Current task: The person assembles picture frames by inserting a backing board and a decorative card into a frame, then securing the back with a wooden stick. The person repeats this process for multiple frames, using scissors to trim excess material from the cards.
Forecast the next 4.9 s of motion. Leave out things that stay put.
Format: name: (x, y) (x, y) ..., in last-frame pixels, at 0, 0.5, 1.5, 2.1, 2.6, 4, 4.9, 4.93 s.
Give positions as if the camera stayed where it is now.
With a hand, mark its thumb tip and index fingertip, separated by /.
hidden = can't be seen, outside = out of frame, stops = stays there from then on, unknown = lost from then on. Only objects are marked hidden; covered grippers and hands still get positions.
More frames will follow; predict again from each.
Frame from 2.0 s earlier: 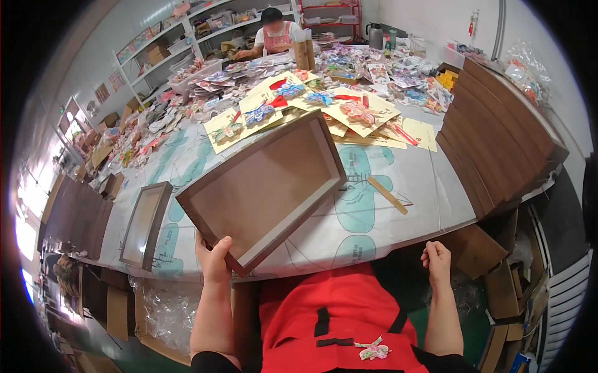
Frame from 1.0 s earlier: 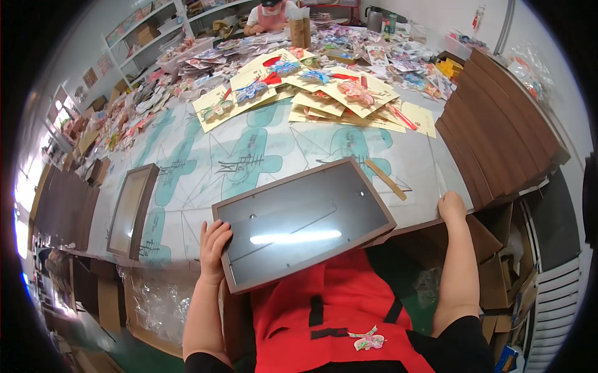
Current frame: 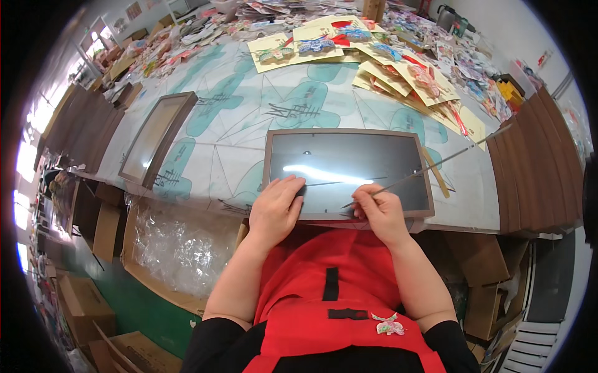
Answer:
clear plastic wrap: (341, 175) (341, 175) (350, 176) (353, 194) (369, 189) (365, 166) (254, 138) (245, 142)
long thin metal blade: (425, 170) (424, 171) (508, 160) (476, 194) (476, 194) hidden hidden hidden
right hand: (361, 194)/(355, 201) (339, 202)/(339, 210) (464, 197)/(456, 209) (383, 227)/(387, 211) (375, 220)/(384, 196) (414, 187)/(419, 185) (416, 194)/(419, 182) (418, 195)/(421, 182)

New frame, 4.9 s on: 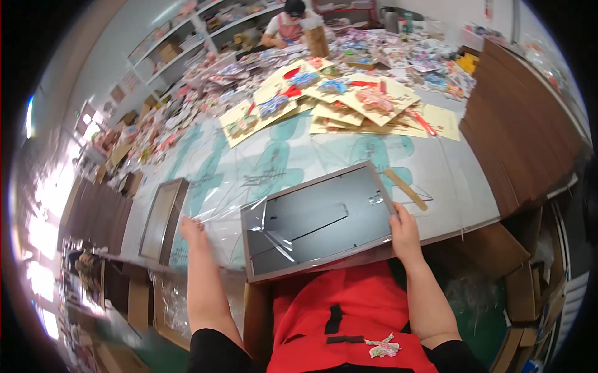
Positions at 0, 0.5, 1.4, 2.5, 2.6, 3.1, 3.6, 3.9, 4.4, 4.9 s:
brown wooden picture frame: (318, 222) (322, 225) (313, 227) (308, 230) (308, 229) (335, 152) (417, 130) (417, 124) (297, 231) (308, 231)
black backing board: (318, 222) (322, 225) (313, 227) (308, 230) (308, 229) hidden hidden hidden (299, 227) (308, 231)
clear plastic wrap: (235, 213) (225, 259) (230, 260) (258, 288) (262, 287) (293, 215) (332, 224) (258, 260) (202, 302) (202, 302)
left hand: (184, 215)/(189, 219) (175, 255)/(170, 250) (281, 259)/(275, 253) (291, 289)/(280, 280) (295, 286)/(285, 274) (342, 238)/(338, 209) (322, 255)/(324, 250) (231, 279)/(233, 278) (213, 278)/(220, 268) (276, 284)/(280, 278)
right hand: (392, 218)/(394, 204) (400, 214)/(403, 200) (343, 252)/(343, 231) (332, 271)/(339, 233) (332, 270)/(338, 234) (359, 239)/(372, 182) (427, 175)/(443, 157) (465, 170)/(478, 147) (331, 262)/(314, 252) (353, 247)/(332, 236)

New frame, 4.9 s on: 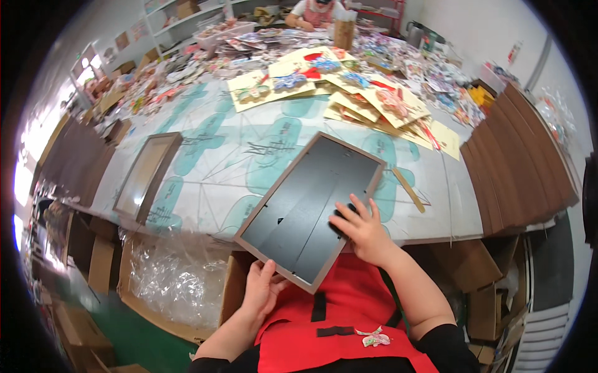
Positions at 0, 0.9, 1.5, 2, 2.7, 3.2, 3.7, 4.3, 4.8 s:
brown wooden picture frame: (313, 210) (334, 195) (334, 195) (333, 196) (333, 193) (330, 187) (328, 195) stops
black backing board: (313, 210) (334, 195) (334, 195) (333, 196) (333, 193) (330, 187) (328, 195) stops
flat wooden stick: (408, 189) (380, 226) (373, 251) (374, 259) (315, 216) (307, 213) (371, 196) (324, 159) (320, 157)
left hand: (270, 260)/(271, 255) (347, 268)/(349, 234) (352, 268)/(356, 246) (351, 268)/(353, 252) (296, 228)/(288, 206) (300, 226)/(291, 205) (229, 279)/(223, 266) (294, 178)/(284, 162) (307, 173)/(299, 157)
right hand: (355, 234)/(338, 219) (390, 226)/(397, 229) (378, 252)/(394, 251) (391, 260)/(391, 253) (330, 221)/(321, 212) (322, 226)/(313, 213) (381, 208)/(378, 194) (334, 164)/(330, 157) (331, 161)/(325, 155)

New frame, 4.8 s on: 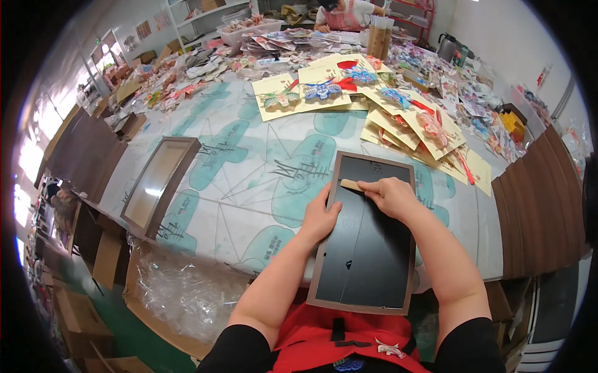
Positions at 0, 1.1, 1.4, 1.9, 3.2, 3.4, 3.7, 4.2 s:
flat wooden stick: (355, 186) (373, 174) (374, 172) (387, 188) (387, 225) (359, 223) (382, 194) (381, 193)
left hand: (339, 203)/(331, 182) (337, 202)/(331, 181) (336, 204)/(330, 182) (335, 201)/(329, 181) (364, 217)/(363, 203) (376, 198)/(381, 202) (387, 195)/(380, 202) (385, 189)/(375, 190)
right hand: (368, 193)/(361, 186) (383, 186)/(381, 180) (381, 191)/(381, 181) (395, 200)/(394, 191) (391, 251)/(397, 238) (404, 249)/(414, 231) (406, 241)/(410, 222) (402, 246)/(409, 223)

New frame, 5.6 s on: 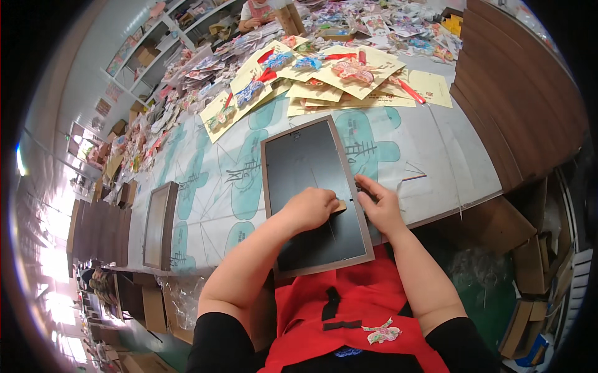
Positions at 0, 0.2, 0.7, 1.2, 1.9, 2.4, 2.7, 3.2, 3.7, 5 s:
black backing board: (310, 184) (310, 182) (309, 180) (290, 190) (316, 197) (321, 198) (324, 200) (322, 203) (321, 201) (215, 186)
flat wooden stick: (338, 206) (342, 203) (290, 210) (355, 180) (419, 176) stops
left hand: (336, 201)/(329, 205) (339, 199)/(332, 204) (344, 205)/(338, 208) (349, 185)/(352, 167) (281, 229)/(270, 214) (270, 170)/(260, 167) (270, 165)/(266, 163) (290, 137)/(288, 136) (341, 250)/(339, 228) (197, 246)/(200, 220)
right hand: (361, 193)/(359, 175) (358, 197)/(355, 181) (360, 195)/(354, 183) (347, 205)/(345, 179) (355, 195)/(367, 194) (337, 153)/(348, 148) (339, 149)/(349, 150) (339, 152)/(345, 151) (338, 149)/(346, 148) (374, 208)/(371, 202)

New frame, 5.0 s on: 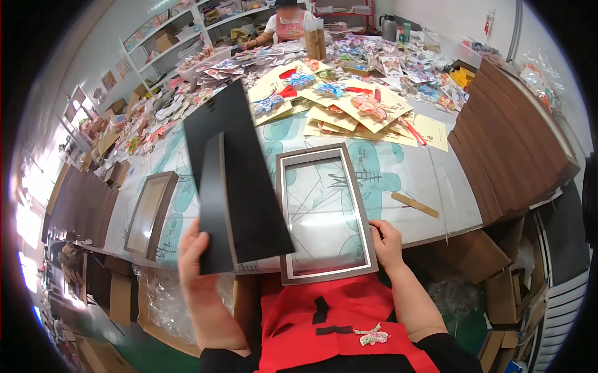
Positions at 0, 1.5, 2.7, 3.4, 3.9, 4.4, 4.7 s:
black backing board: (234, 182) (224, 216) stops
card with red goldfish kite: hidden (341, 119) (226, 232) (266, 206) (289, 196) (280, 203) (271, 218)
card with pink butterfly kite: (371, 106) (370, 98) (355, 110) stops
left hand: (213, 235)/(217, 211) (273, 244)/(274, 232) (199, 244)/(197, 218) (266, 251)/(246, 239) (248, 274)/(249, 268) (225, 269)/(209, 250) (239, 250)/(235, 232)
right hand: (373, 227)/(370, 222) (358, 109)/(358, 109) (325, 224)/(323, 190) (300, 240)/(296, 224) (321, 224)/(318, 211) (316, 234)/(311, 219) (314, 244)/(310, 229)

